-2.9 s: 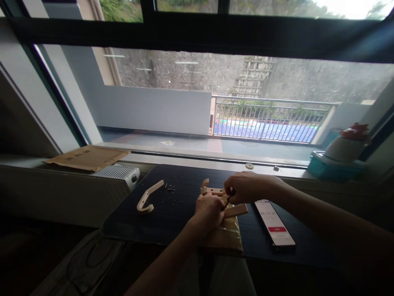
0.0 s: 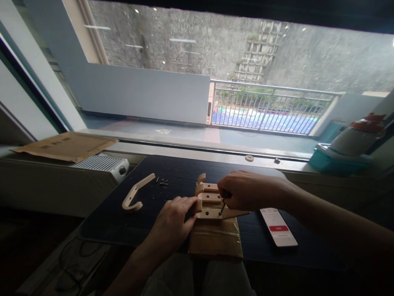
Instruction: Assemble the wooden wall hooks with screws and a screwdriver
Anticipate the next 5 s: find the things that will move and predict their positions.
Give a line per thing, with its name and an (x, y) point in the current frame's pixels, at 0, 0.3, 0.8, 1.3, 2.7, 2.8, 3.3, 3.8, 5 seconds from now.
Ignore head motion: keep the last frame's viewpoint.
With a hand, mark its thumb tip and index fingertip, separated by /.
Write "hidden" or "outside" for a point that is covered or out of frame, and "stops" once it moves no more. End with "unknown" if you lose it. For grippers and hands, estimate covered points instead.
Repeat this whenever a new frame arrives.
small black-handled screwdriver: (223, 201) (223, 200) (223, 201) (224, 201) (228, 194) (228, 195) (228, 192) (229, 192) (235, 194)
left hand: (195, 215)/(199, 203) (194, 213)/(200, 202) (193, 215)/(193, 200) (220, 214)/(224, 209) (222, 210)/(220, 215) (221, 210)/(220, 215) (222, 210)/(219, 215) (222, 211)/(219, 217) (221, 214)/(220, 213)
right hand: (232, 200)/(229, 203) (229, 200)/(228, 203) (228, 200)/(228, 203) (231, 203)/(233, 207) (233, 200)/(230, 201) (231, 199)/(230, 202) (231, 196)/(227, 198) (228, 196)/(228, 197) (241, 196)/(238, 199)

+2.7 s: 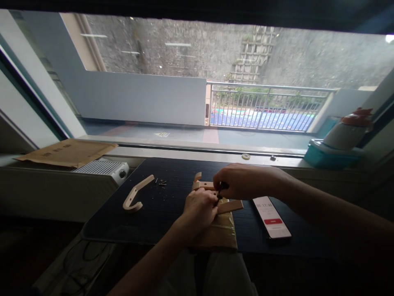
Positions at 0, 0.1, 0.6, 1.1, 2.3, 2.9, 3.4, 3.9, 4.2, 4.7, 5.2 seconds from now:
right hand: (224, 193)/(223, 195) (223, 193)/(223, 196) (223, 190)/(220, 193) (220, 190)/(221, 192) (232, 190)/(230, 193) (227, 191)/(229, 194) (226, 191)/(228, 195) (228, 192)/(228, 197) (222, 193)/(221, 196) (224, 190)/(224, 194) (226, 188)/(224, 194)

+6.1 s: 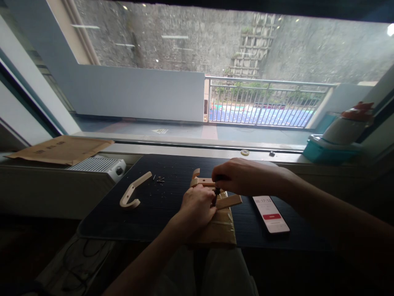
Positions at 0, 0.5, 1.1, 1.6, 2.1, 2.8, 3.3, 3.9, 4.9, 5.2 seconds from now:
right hand: (219, 185)/(220, 190) (223, 187)/(223, 192) (222, 190)/(221, 193) (220, 191)/(218, 190) (217, 186)/(219, 189) (219, 188)/(222, 191) (223, 190)/(227, 195) (222, 191)/(224, 195) (222, 190)/(223, 195) (219, 189)/(218, 191)

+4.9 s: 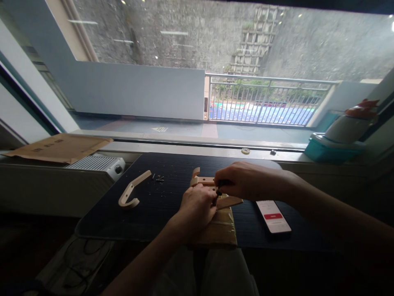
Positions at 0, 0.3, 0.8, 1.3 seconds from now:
small black-handled screwdriver: (221, 187) (220, 186) (222, 187) (239, 182)
left hand: (216, 205)/(214, 208) (215, 205)/(212, 209) (216, 204)/(215, 206) (216, 204)/(216, 199)
right hand: (223, 190)/(224, 195) (219, 189)/(219, 191) (224, 190)/(225, 195) (239, 187)/(236, 190)

